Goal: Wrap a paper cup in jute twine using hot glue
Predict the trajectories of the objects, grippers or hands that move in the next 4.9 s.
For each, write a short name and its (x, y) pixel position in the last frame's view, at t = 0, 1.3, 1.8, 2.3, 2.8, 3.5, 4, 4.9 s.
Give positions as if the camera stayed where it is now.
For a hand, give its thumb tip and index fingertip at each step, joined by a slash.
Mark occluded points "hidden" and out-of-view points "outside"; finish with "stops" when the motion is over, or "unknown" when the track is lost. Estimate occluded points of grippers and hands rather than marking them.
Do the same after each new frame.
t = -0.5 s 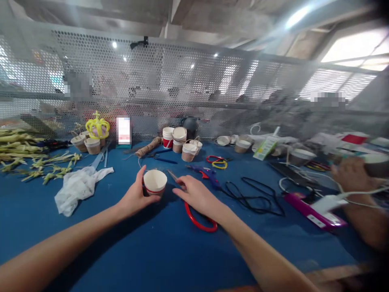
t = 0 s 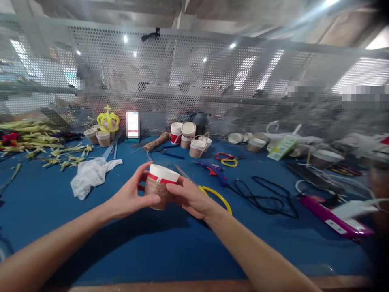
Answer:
twine-wrapped paper cup with red stripe: (160, 187) (174, 183) (174, 180) (154, 193) (148, 193) (150, 196) (148, 195) (152, 190)
blue hot glue gun: (214, 170) (214, 170) (214, 170) (214, 170) (214, 170) (211, 167) (215, 159) (185, 186)
left hand: (162, 196)/(154, 164) (159, 203)/(154, 185) (169, 193)/(176, 157) (153, 185)/(151, 167) (150, 185)/(154, 177) (150, 195)/(146, 197) (146, 202)/(149, 202) (153, 198)/(156, 196)
right hand: (164, 186)/(155, 173) (183, 177)/(170, 174) (178, 184)/(167, 183) (160, 189)/(160, 174) (156, 197)/(160, 190) (209, 169)/(213, 171) (215, 167)/(214, 167) (177, 196)/(184, 205)

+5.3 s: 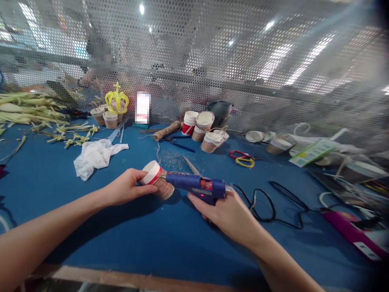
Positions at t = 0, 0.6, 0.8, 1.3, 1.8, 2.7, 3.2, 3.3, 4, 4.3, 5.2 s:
twine-wrapped paper cup with red stripe: (159, 181) (158, 180) (158, 180) (159, 180) (162, 185) (167, 212) (165, 211) (165, 211) (167, 213) (167, 209) (164, 186)
blue hot glue gun: (201, 186) (198, 188) (199, 187) (203, 183) (203, 171) (196, 181) (204, 180) (204, 180) (201, 182) (204, 177) (195, 178)
left hand: (159, 188)/(162, 188) (159, 189)/(161, 189) (159, 191)/(161, 188) (158, 187)/(160, 187) (159, 194)/(162, 193) (162, 216)/(167, 212) (161, 218)/(167, 210) (162, 217)/(167, 210) (158, 221)/(167, 214) (159, 220)/(167, 214) (165, 188)/(168, 181)
right hand: (190, 192)/(198, 203) (190, 193)/(193, 201) (191, 193)/(190, 199) (190, 191)/(200, 206) (186, 182)/(184, 180) (181, 189)/(179, 193) (187, 188)/(184, 189) (187, 188)/(184, 188) (184, 189)/(181, 192) (185, 183)/(182, 184) (176, 188)/(175, 176)

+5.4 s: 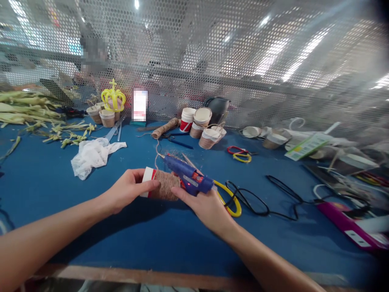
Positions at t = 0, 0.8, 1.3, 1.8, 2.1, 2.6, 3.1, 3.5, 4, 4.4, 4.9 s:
twine-wrapped paper cup with red stripe: (161, 184) (159, 180) (151, 177) stops
blue hot glue gun: (190, 176) (200, 169) (189, 183) (187, 188) (188, 186) (185, 191) (188, 188) (189, 188) (185, 191) (183, 194) (187, 190)
left hand: (162, 181)/(165, 178) (156, 169)/(162, 173) (153, 165)/(160, 171) (153, 166)/(160, 172) (153, 166)/(161, 171) (152, 165)/(157, 175) (153, 166)/(164, 172) (154, 167)/(162, 174) (154, 166)/(163, 172) (152, 166)/(158, 174) (154, 167)/(164, 173)
right hand: (173, 184)/(171, 171) (182, 177)/(179, 173) (174, 193)/(179, 197) (173, 197)/(178, 197) (174, 195)/(177, 193) (174, 200)/(178, 196) (176, 196)/(181, 194) (177, 195)/(182, 194) (175, 199)/(182, 200) (174, 200)/(184, 204) (175, 197)/(181, 198)

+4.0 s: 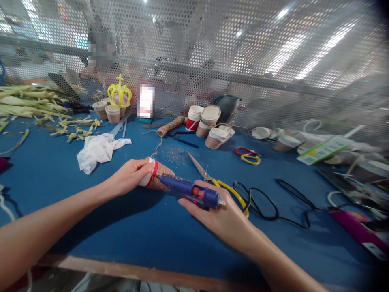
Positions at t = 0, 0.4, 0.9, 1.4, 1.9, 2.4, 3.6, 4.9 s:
blue hot glue gun: (192, 191) (189, 194) (193, 190) (196, 187) (202, 181) (208, 174) (202, 187) hidden
right hand: (181, 198)/(188, 200) (180, 200)/(190, 205) (181, 197)/(187, 198) (184, 194)/(188, 195) (185, 192)/(190, 195) (187, 190)/(196, 198) (185, 199)/(190, 200) (203, 174)/(203, 176)

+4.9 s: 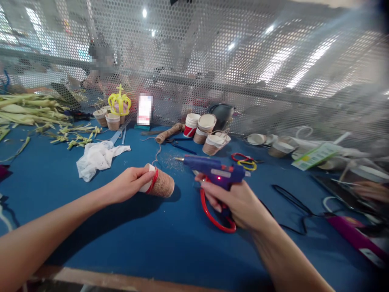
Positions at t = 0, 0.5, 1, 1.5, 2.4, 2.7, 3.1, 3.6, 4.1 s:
twine-wrapped paper cup with red stripe: (158, 182) (160, 184) (160, 184) (169, 193) (159, 197) (161, 201) (164, 201) stops
blue hot glue gun: (216, 171) (224, 165) (221, 170) stops
left hand: (157, 172)/(162, 182) (158, 177)/(160, 186) (157, 176)/(157, 187) (160, 184)/(162, 196) (161, 179)/(162, 194) (164, 183)/(162, 199) (164, 185)/(159, 201) (163, 185)/(158, 201) (164, 184)/(161, 199)
right hand: (199, 181)/(200, 183) (214, 163)/(218, 172) (202, 174)/(209, 179) unknown

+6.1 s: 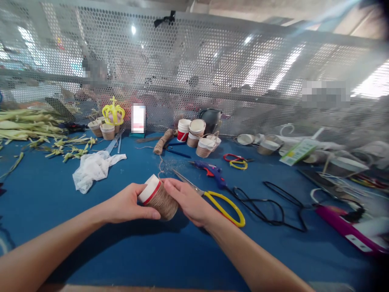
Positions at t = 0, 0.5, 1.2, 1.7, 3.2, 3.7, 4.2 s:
twine-wrapped paper cup with red stripe: (159, 197) (159, 199) (159, 188) (160, 189) (158, 199) (160, 200) (161, 201)
left hand: (161, 217)/(164, 208) (160, 213)/(163, 208) (152, 191)/(159, 192) (154, 197)/(159, 196) (159, 202)/(158, 197) (160, 203)/(159, 199) (161, 206)/(161, 200)
right hand: (162, 181)/(152, 184) (162, 182)/(152, 186) (154, 201)/(156, 174) (155, 198)/(157, 176) (168, 176)/(166, 180) (166, 177)/(167, 183) (165, 178)/(166, 185)

